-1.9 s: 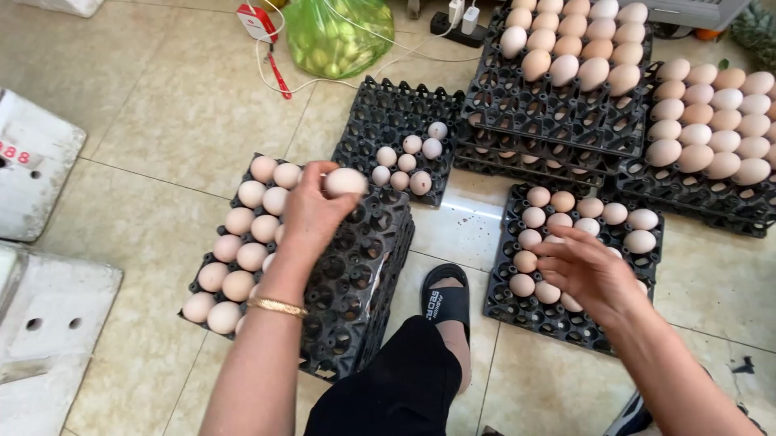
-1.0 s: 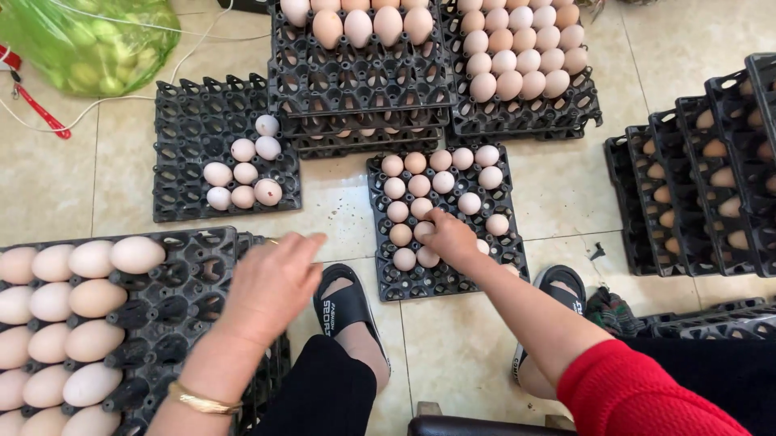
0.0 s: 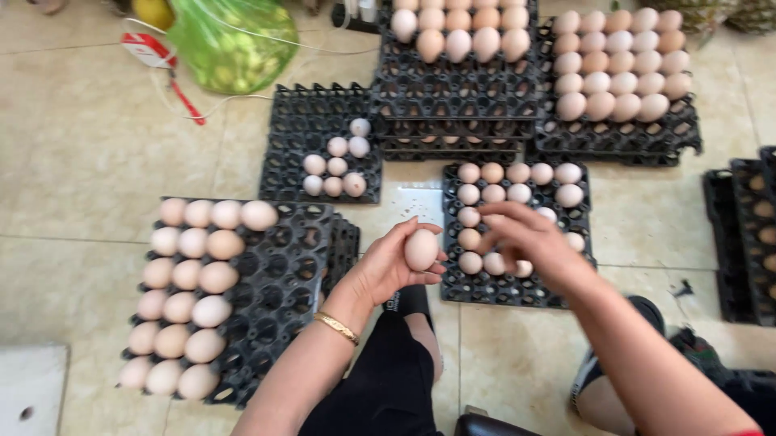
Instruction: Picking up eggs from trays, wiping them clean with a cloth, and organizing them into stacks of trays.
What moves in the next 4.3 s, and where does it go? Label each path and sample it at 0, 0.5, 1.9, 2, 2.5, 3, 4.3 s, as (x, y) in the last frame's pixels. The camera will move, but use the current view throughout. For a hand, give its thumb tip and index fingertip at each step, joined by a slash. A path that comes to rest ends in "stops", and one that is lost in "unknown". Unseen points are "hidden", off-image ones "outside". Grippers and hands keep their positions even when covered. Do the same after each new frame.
light brown egg: (421, 249) (220, 232) (249, 255) stops
pinkish egg: (521, 266) (521, 266) (565, 262) (574, 265) (589, 276) (604, 288) (651, 204)
beige egg: (563, 292) (563, 292) (563, 292) (563, 292) (560, 292) (595, 260) (614, 180)
tan egg: (574, 242) (574, 242) (574, 242) (574, 242) (574, 242) (574, 242) (605, 202)
white egg: (546, 216) (546, 216) (546, 216) (546, 216) (546, 216) (546, 216) (529, 215)
left hand: (414, 217)/(437, 228) (255, 230)/(223, 209) (372, 363)/(368, 292) (374, 361)/(369, 291) (388, 346)/(384, 284) (411, 341)/(410, 283) (517, 228)/(524, 213)
right hand: (496, 219)/(482, 208) (564, 256)/(548, 246) (582, 248)/(558, 247) (594, 244)/(570, 251) (558, 298)/(562, 282) (596, 265)/(593, 243) (633, 169)/(601, 181)

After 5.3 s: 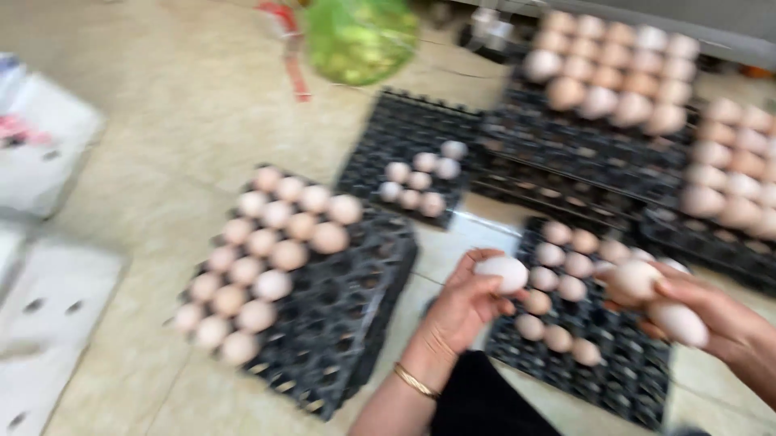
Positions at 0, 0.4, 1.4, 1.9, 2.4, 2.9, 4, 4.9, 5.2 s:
pinkish egg: (679, 323) (666, 304) hidden hidden outside hidden hidden (645, 302) (619, 307)
beige egg: (633, 282) (616, 269) outside outside outside (751, 390) (634, 271) stops
white egg: (501, 275) (429, 320) outside outside (630, 223) (536, 215) (589, 281) (601, 271) (601, 271)
left hand: (496, 282)/(499, 256) (415, 313)/(431, 283) outside outside (608, 212)/(617, 186) (529, 218)/(527, 195) (576, 291)/(590, 273) (557, 273)/(568, 270) (555, 273)/(569, 267)
right hand: (656, 280)/(620, 263) (650, 263)/(609, 257) outside outside outside (715, 412)/(732, 386) (627, 306)/(634, 291) (634, 311)/(634, 290) (613, 305)/(621, 291)

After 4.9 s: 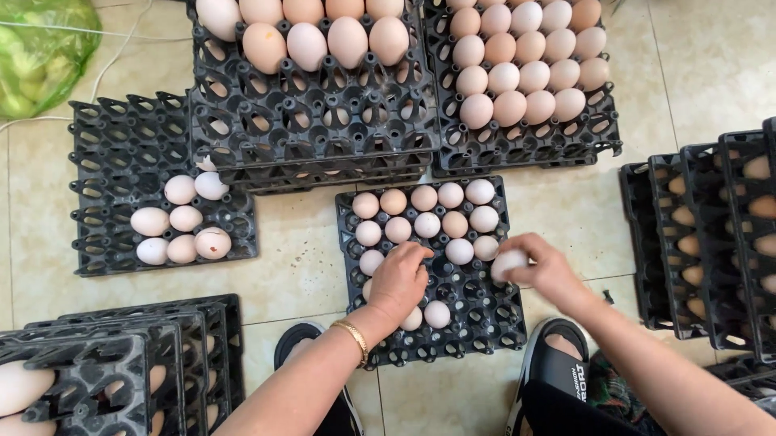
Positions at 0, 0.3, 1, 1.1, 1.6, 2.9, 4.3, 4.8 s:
pinkish egg: (509, 265) (489, 280) stops
cream egg: (484, 218) (484, 218) (484, 218) (484, 218) (480, 229) (438, 258) (411, 266) outside
white egg with smudge: (479, 191) (479, 191) (479, 191) (479, 191) (479, 191) (493, 205) (501, 241) (500, 244)
left hand: (422, 268)/(432, 257) (422, 267)/(432, 253) (416, 248)/(422, 236) (413, 248)/(419, 236) (435, 241)/(437, 233) (433, 247)/(445, 234) (397, 262)/(403, 238) outside
right hand: (504, 277)/(498, 250) (485, 275)/(487, 256) (478, 206)/(481, 196) (500, 205)/(500, 195) (492, 233)/(487, 214) (498, 221)/(493, 182) (523, 254)/(501, 217) unknown

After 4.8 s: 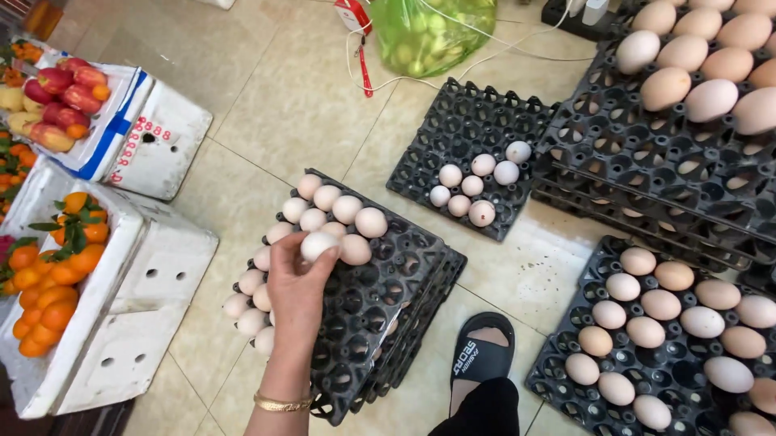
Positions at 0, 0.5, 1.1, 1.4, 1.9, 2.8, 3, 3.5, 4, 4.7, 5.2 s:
white egg with smudge: outside outside (757, 420) (722, 428) (689, 389) outside outside outside outside outside outside
left hand: (333, 253)/(310, 236) (322, 216)/(341, 214) (745, 381)/(746, 382) (715, 403)/(723, 402) (684, 379)/(695, 368) outside outside outside outside outside outside

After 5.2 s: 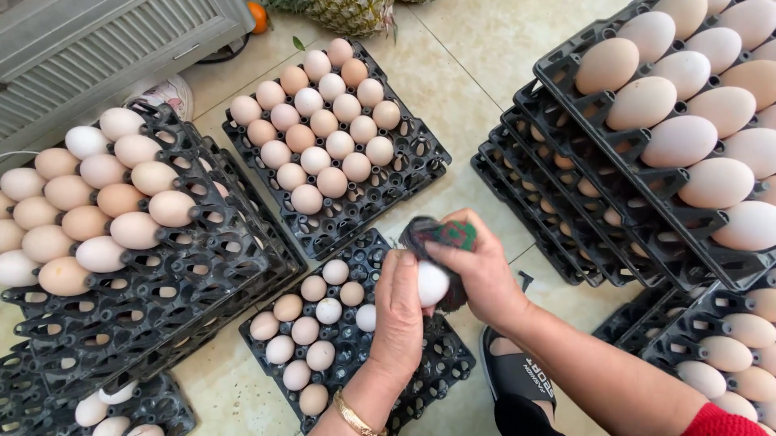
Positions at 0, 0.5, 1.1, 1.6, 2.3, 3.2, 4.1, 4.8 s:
white egg with smudge: (430, 283) (416, 264) (415, 263) (415, 284) (426, 286) (438, 277) stops
dark green and red cloth: (441, 248) (422, 285) (421, 282) (432, 257) (447, 244) (466, 241) (451, 248) (458, 256)
left hand: (408, 252)/(429, 263) (394, 251)/(413, 259) (398, 251)/(418, 260) (399, 252)/(422, 261) (406, 255)/(430, 263) (454, 305)/(442, 245) (445, 299)/(408, 233) (438, 295)/(421, 236)
right hand: (433, 255)/(436, 239) (414, 290)/(424, 268) (419, 279)/(424, 255) (424, 269)/(427, 248) (443, 245)/(445, 230) (458, 231)/(462, 221) (447, 250)/(449, 237) (448, 248)/(451, 242)

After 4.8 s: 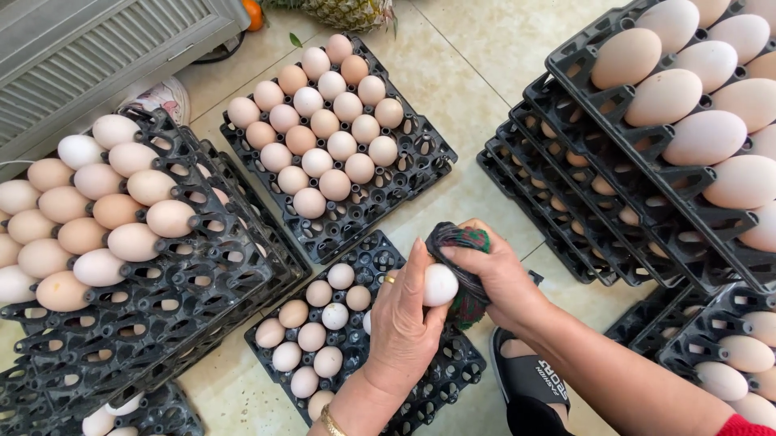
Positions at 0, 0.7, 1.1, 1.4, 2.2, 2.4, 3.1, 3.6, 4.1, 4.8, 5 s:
white egg with smudge: (438, 285) (433, 288) (433, 285) (433, 283) (407, 270) (404, 274) (404, 282) (423, 294) (367, 271) (369, 255) (369, 255)
dark green and red cloth: (461, 260) (452, 262) (447, 268) (459, 259) (469, 270) (471, 265) (436, 282) (449, 259) (495, 245) (523, 232) (514, 237)
left hand: (441, 301)/(422, 241) (437, 307)/(418, 241) (430, 300)/(416, 236) (439, 301)/(414, 241) (397, 271)/(409, 242) (385, 269)/(408, 250) (390, 262)/(417, 274) (399, 264)/(429, 287) (374, 264)/(369, 258) (374, 284)/(359, 267) (373, 275)/(359, 252)
right hand: (450, 251)/(453, 245) (437, 267)/(442, 255) (429, 276)/(433, 258) (448, 256)/(453, 249) (487, 237)/(472, 234) (485, 237)/(467, 233) (424, 296)/(414, 260) (436, 257)/(438, 250) (510, 202)/(513, 195) (554, 194)/(541, 182) (544, 199)/(530, 193)

